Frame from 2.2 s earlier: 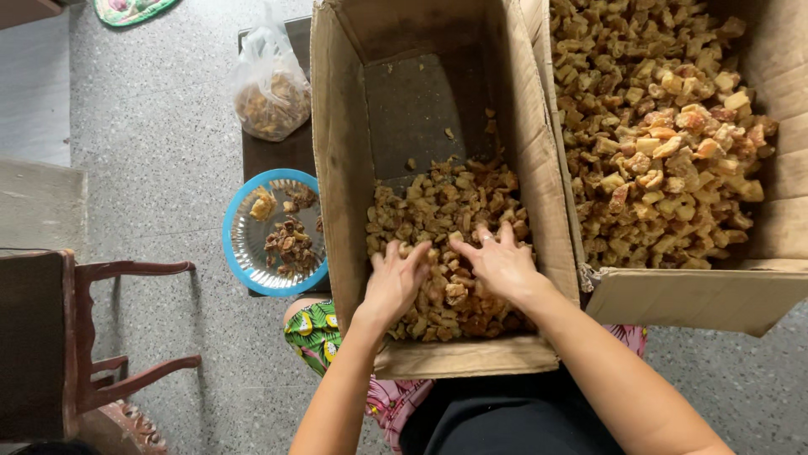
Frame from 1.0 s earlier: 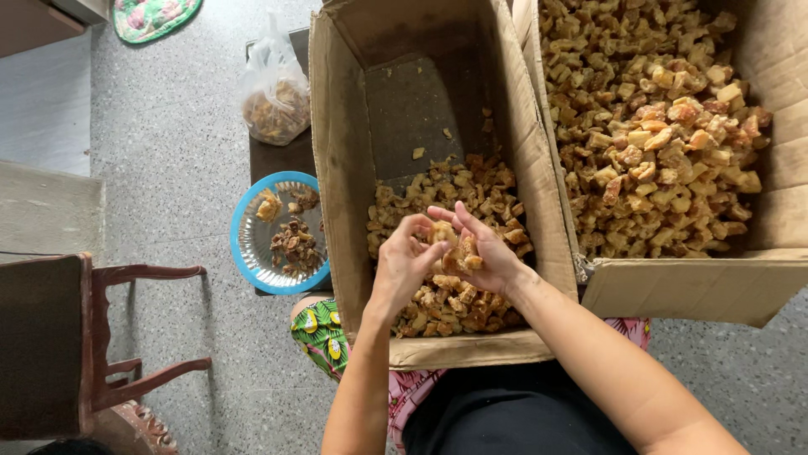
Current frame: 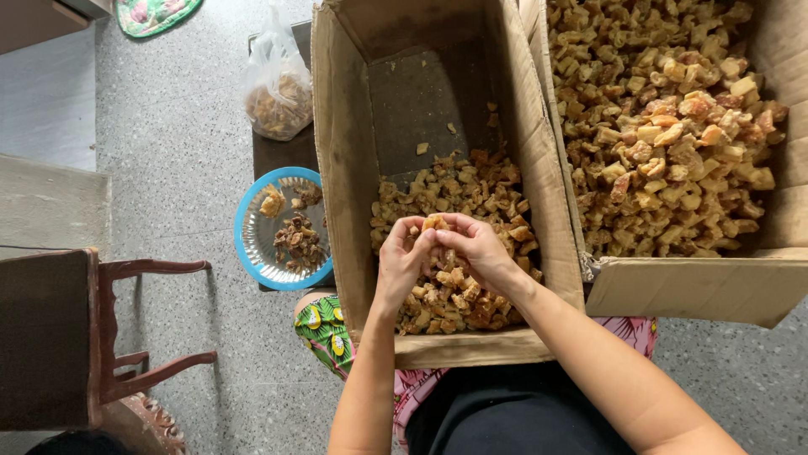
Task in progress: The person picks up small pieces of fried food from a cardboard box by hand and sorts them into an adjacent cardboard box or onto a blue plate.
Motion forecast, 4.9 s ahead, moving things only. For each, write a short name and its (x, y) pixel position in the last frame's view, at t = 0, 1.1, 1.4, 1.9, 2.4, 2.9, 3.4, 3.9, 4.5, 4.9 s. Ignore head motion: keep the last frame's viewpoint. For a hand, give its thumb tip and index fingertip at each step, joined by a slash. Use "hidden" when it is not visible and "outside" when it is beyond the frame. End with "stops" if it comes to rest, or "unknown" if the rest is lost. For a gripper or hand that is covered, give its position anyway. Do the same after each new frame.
handful of fried food pieces: (441, 240) (437, 239) (440, 245) (456, 236) (464, 224) (453, 234) (445, 241) (439, 241) (461, 223) (663, 66)
left hand: (431, 232)/(430, 224) (412, 228)/(419, 221) (423, 233)/(428, 231) (439, 228)/(443, 215) (445, 243)/(433, 225) (421, 230)/(414, 205) (401, 218)/(416, 212) (419, 222)/(428, 216) (399, 209)/(401, 195) (446, 236)/(434, 211)
right hand: (440, 231)/(428, 220) (442, 227)/(434, 216) (441, 230)/(430, 228) (484, 187)/(441, 206) (486, 189)/(449, 193) (466, 201)/(441, 211) (439, 232)/(430, 225) (440, 220)/(428, 225) (473, 190)/(448, 197) (732, 20)/(699, 39)

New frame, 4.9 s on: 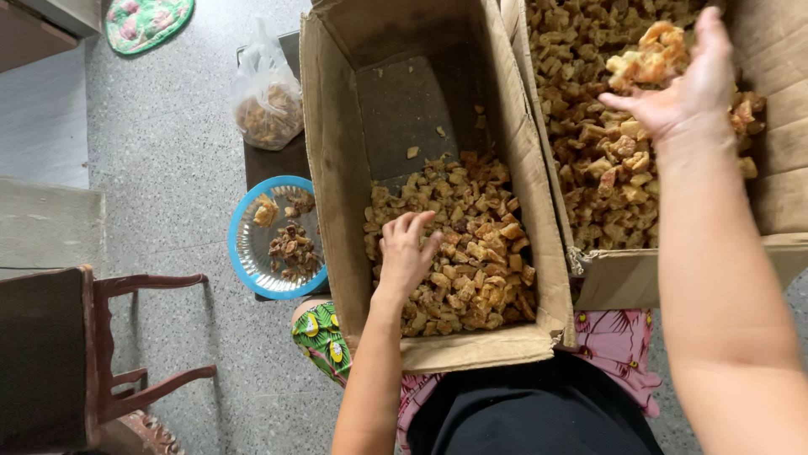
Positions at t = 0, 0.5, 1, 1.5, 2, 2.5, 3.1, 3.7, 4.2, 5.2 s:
handful of fried food pieces: hidden hidden (453, 238) (464, 227) (448, 232) (440, 235) (456, 222) (506, 178) hidden hidden
left hand: (441, 236)/(429, 212) (454, 282)/(439, 250) (447, 246)/(450, 211) (439, 243)/(436, 224) (402, 206)/(415, 185) (423, 213)/(422, 213) (403, 210)/(421, 209) (405, 220)/(407, 211) (526, 287)/(523, 222) (410, 211)/(412, 195)
right hand: (713, 11)/(684, 31) (471, 182)/(469, 174) (464, 185)/(428, 202) (504, 170)/(436, 183) (450, 204)/(424, 203) (439, 211)/(425, 213) (466, 190)/(446, 189) (511, 148)/(496, 156) (621, 94)/(658, 56) (478, 188)/(431, 200)

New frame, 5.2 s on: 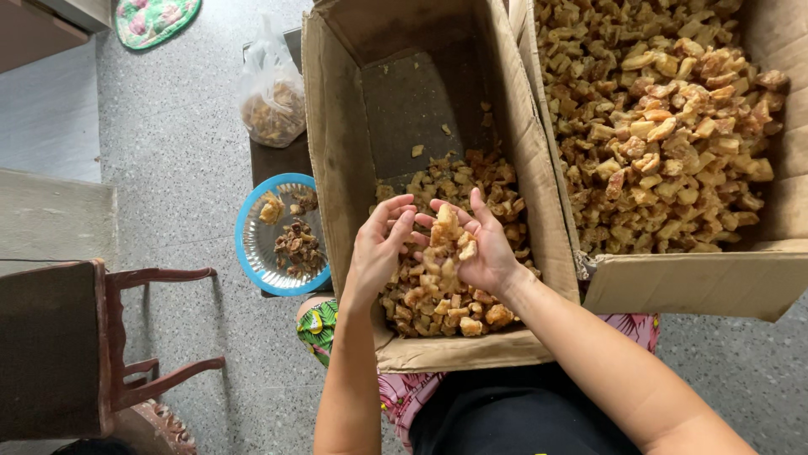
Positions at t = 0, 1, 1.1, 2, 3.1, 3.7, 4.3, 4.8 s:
left hand: (410, 214)/(412, 197) (420, 225)/(415, 228) (414, 222)/(415, 229) (410, 218)/(404, 216) (416, 217)/(413, 202) (413, 224)/(420, 204) (430, 229)/(424, 208) (415, 228)/(422, 212)
right hand: (480, 189)/(432, 202) (430, 233)/(421, 226) (431, 234)/(422, 225) (430, 230)/(428, 220) (453, 206)/(426, 217) (446, 214)/(430, 216) (446, 213)/(432, 216) (439, 216)/(431, 230)

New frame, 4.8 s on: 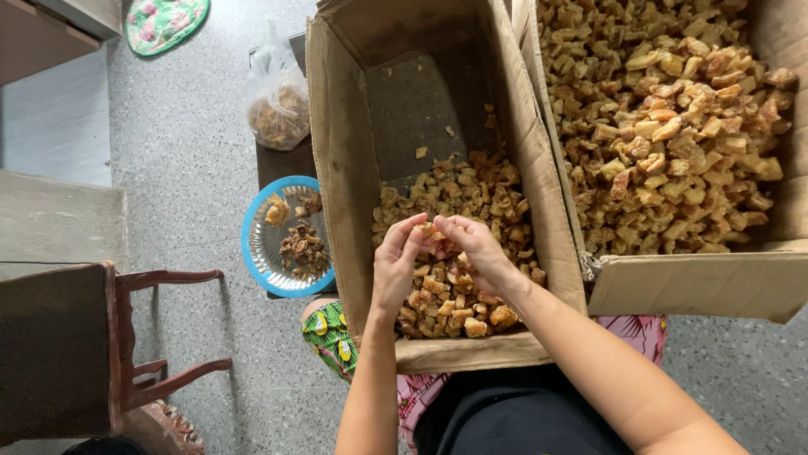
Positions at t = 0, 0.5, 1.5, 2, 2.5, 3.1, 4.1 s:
handful of fried food pieces: (443, 241) (449, 246) (551, 172) hidden hidden hidden hidden
left hand: (418, 230)/(425, 215) (434, 230)/(432, 213) (405, 217)/(407, 209) (490, 218)/(456, 175) (450, 259)/(441, 230) (434, 262)/(426, 203) (417, 236)/(424, 216)
right hand: (442, 219)/(434, 233) (446, 222)/(439, 222) (577, 131)/(545, 154) (676, 100)/(696, 82) (482, 200)/(483, 191) (470, 195)/(441, 210) (442, 227)/(430, 228)

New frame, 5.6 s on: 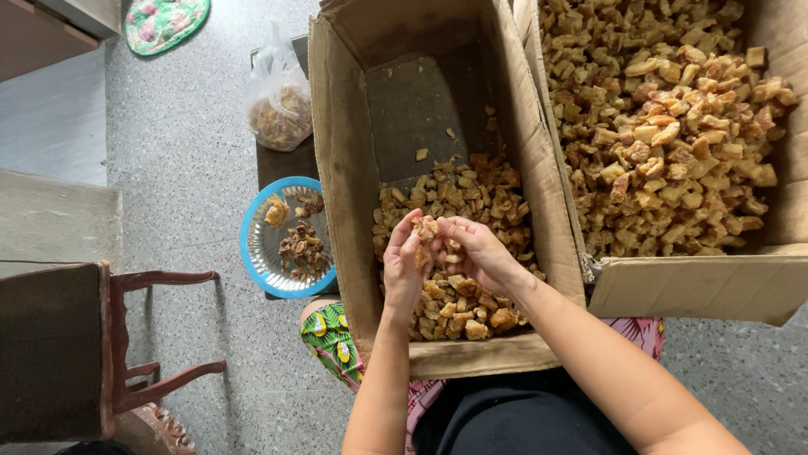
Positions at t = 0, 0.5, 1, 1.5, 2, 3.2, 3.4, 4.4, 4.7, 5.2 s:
handful of fried food pieces: (437, 243) (447, 237) (445, 236) (440, 232) (441, 247) (443, 250) (461, 230) (465, 235) (456, 234) (458, 233)
left hand: (414, 234)/(416, 211) (432, 235)/(424, 217) (427, 235)/(419, 220) (421, 237)/(410, 215) (417, 229)/(440, 227) (411, 231)/(431, 222) (397, 227)/(413, 219) (465, 267)/(462, 238) (418, 235)/(432, 221) (432, 229)/(430, 209)
right hand: (446, 219)/(436, 227) (443, 228)/(432, 229) (436, 232)/(428, 227) (437, 233)/(429, 214) (449, 215)/(435, 219) (443, 227)/(435, 239) (459, 212)/(445, 217) (466, 201)/(444, 205) (462, 211)/(443, 210) (471, 194)/(439, 207)

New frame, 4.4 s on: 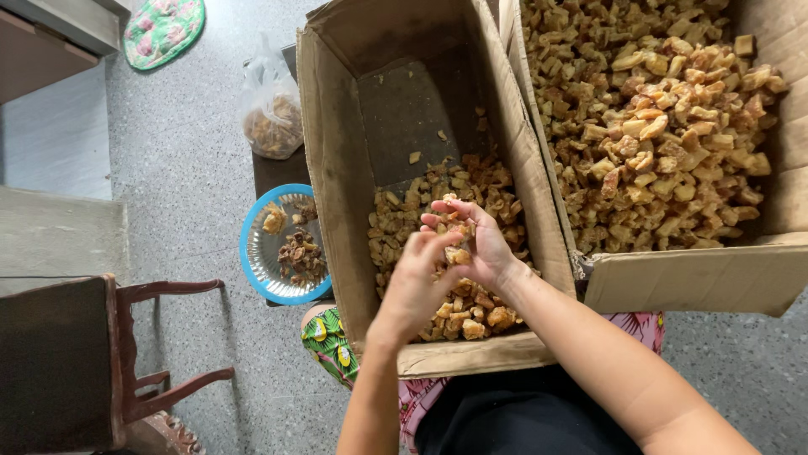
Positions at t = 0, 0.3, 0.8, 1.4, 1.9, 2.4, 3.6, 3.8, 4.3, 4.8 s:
handful of fried food pieces: (457, 236) (448, 235) (451, 234) (556, 152) hidden hidden hidden hidden hidden hidden
handful of fried food pieces: hidden hidden hidden hidden hidden hidden (450, 220) (452, 220) (452, 227) (455, 237)
left hand: (458, 268)/(453, 239) (409, 238)/(423, 224) (422, 231)/(421, 211) (396, 220)/(397, 214) (496, 249)/(467, 196) (448, 308)/(443, 261) (475, 241)/(460, 221) (440, 233)/(447, 222) (417, 232)/(428, 215) (432, 223)/(434, 205)
right hand: (457, 202)/(436, 207) (454, 212)/(435, 212) (462, 195)/(431, 209) (556, 147)/(559, 133) (694, 82)/(746, 39) (468, 195)/(474, 181) (473, 194)/(435, 212) (482, 187)/(442, 201) (480, 187)/(439, 199) (473, 189)/(424, 206)

